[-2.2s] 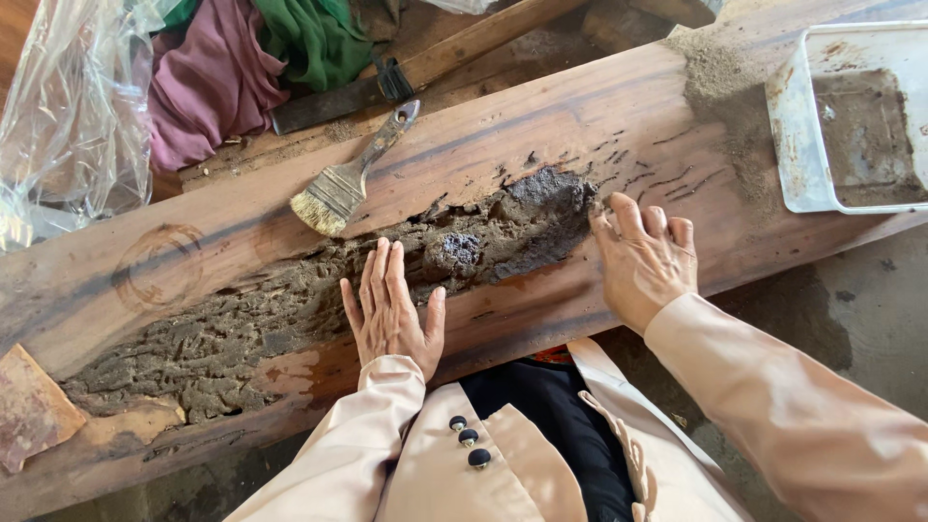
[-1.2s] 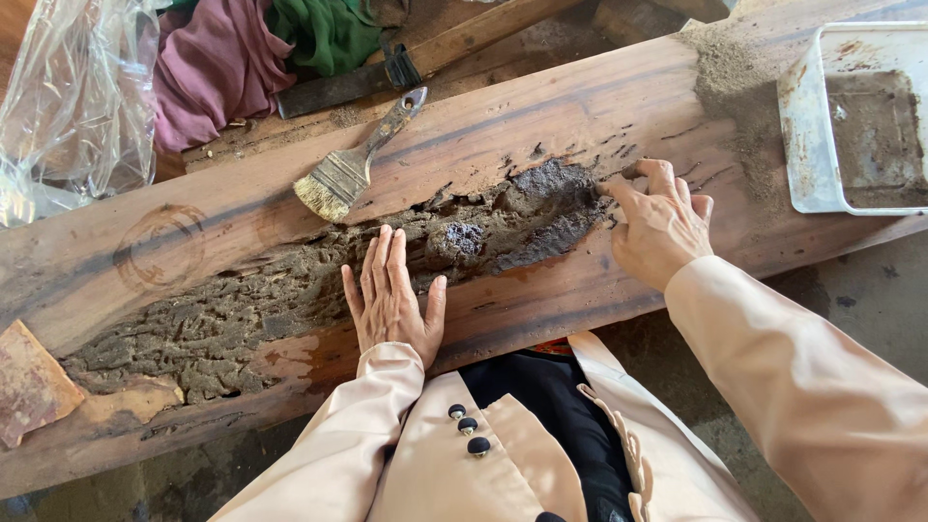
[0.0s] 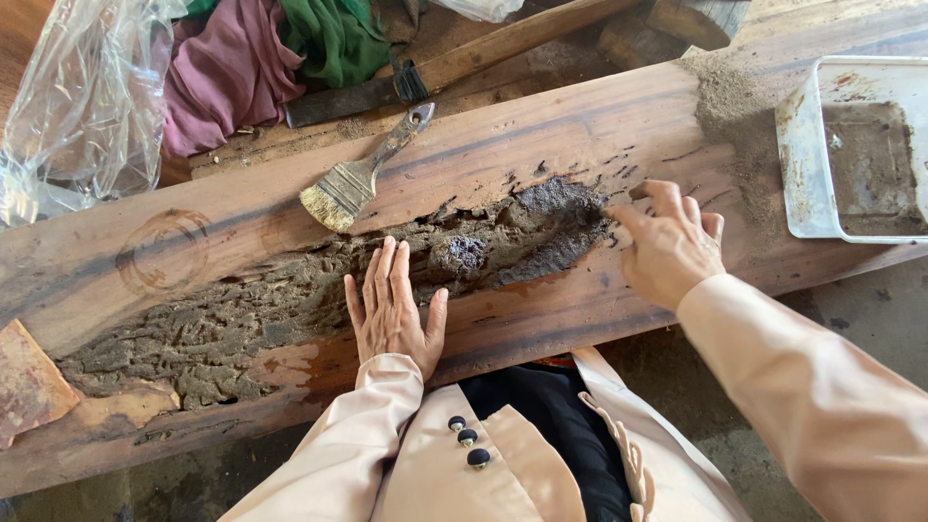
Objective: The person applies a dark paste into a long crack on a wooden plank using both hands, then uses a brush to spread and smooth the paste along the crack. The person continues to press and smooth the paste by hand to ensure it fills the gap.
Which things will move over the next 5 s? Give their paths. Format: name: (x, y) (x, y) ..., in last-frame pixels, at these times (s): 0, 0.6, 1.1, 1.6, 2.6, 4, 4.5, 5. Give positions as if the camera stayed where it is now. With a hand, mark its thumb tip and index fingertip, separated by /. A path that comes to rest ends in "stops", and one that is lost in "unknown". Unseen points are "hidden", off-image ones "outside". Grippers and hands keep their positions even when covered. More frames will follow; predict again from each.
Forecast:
right hand: (643, 254)/(612, 205) (641, 248)/(616, 193) (661, 238)/(640, 208) (648, 222)/(618, 185) (653, 258)/(628, 205) (656, 249)/(628, 197) (629, 255)/(617, 198) (636, 238)/(614, 187)

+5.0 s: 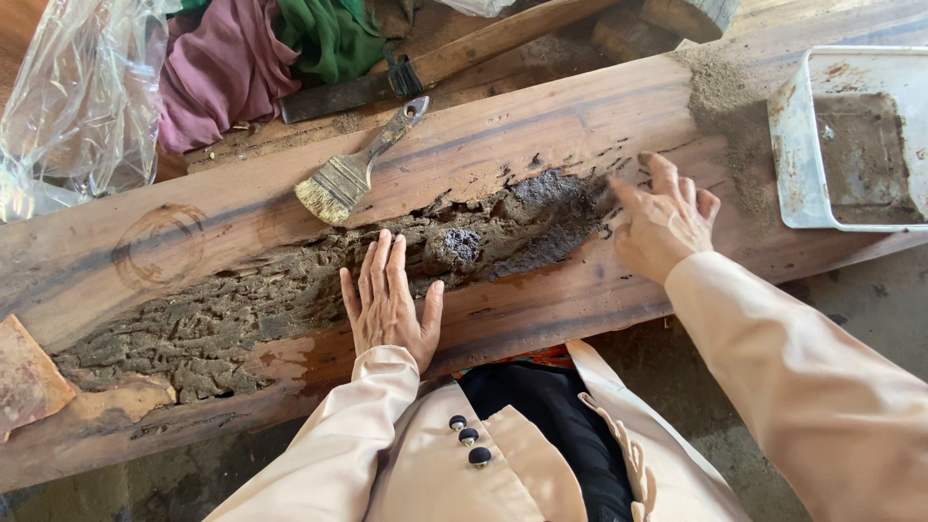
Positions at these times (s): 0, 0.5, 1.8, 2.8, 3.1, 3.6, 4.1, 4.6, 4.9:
right hand: (632, 233)/(610, 182) (630, 233)/(621, 183) (609, 270)/(574, 226) (610, 256)/(582, 214) (620, 240)/(592, 195) (628, 262)/(603, 215) (624, 268)/(587, 228) (614, 278)/(592, 221) (622, 283)/(585, 235)

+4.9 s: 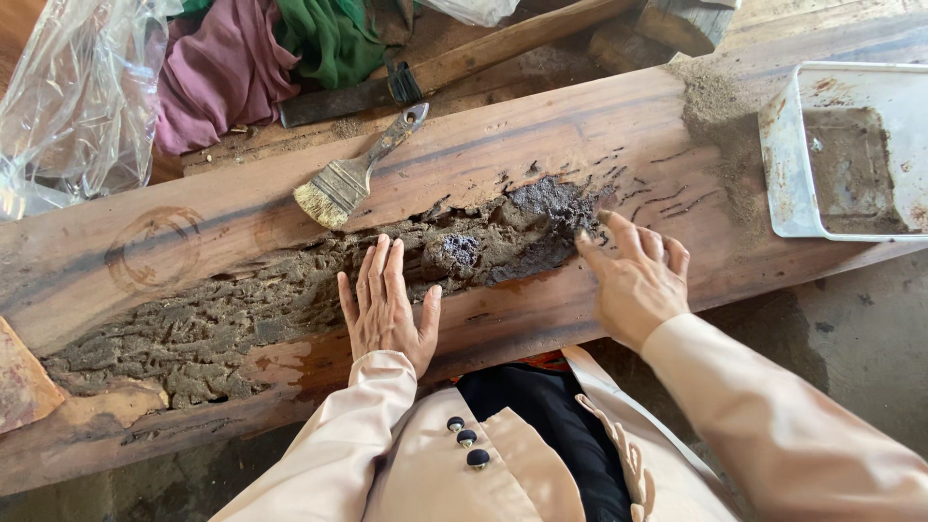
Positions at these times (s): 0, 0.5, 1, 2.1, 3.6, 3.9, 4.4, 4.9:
right hand: (617, 289)/(580, 242) (615, 290)/(591, 232) (608, 292)/(579, 241) (600, 295)/(565, 238) (573, 276)/(545, 228) (578, 286)/(557, 234) (566, 294)/(537, 247) (592, 288)/(562, 246)

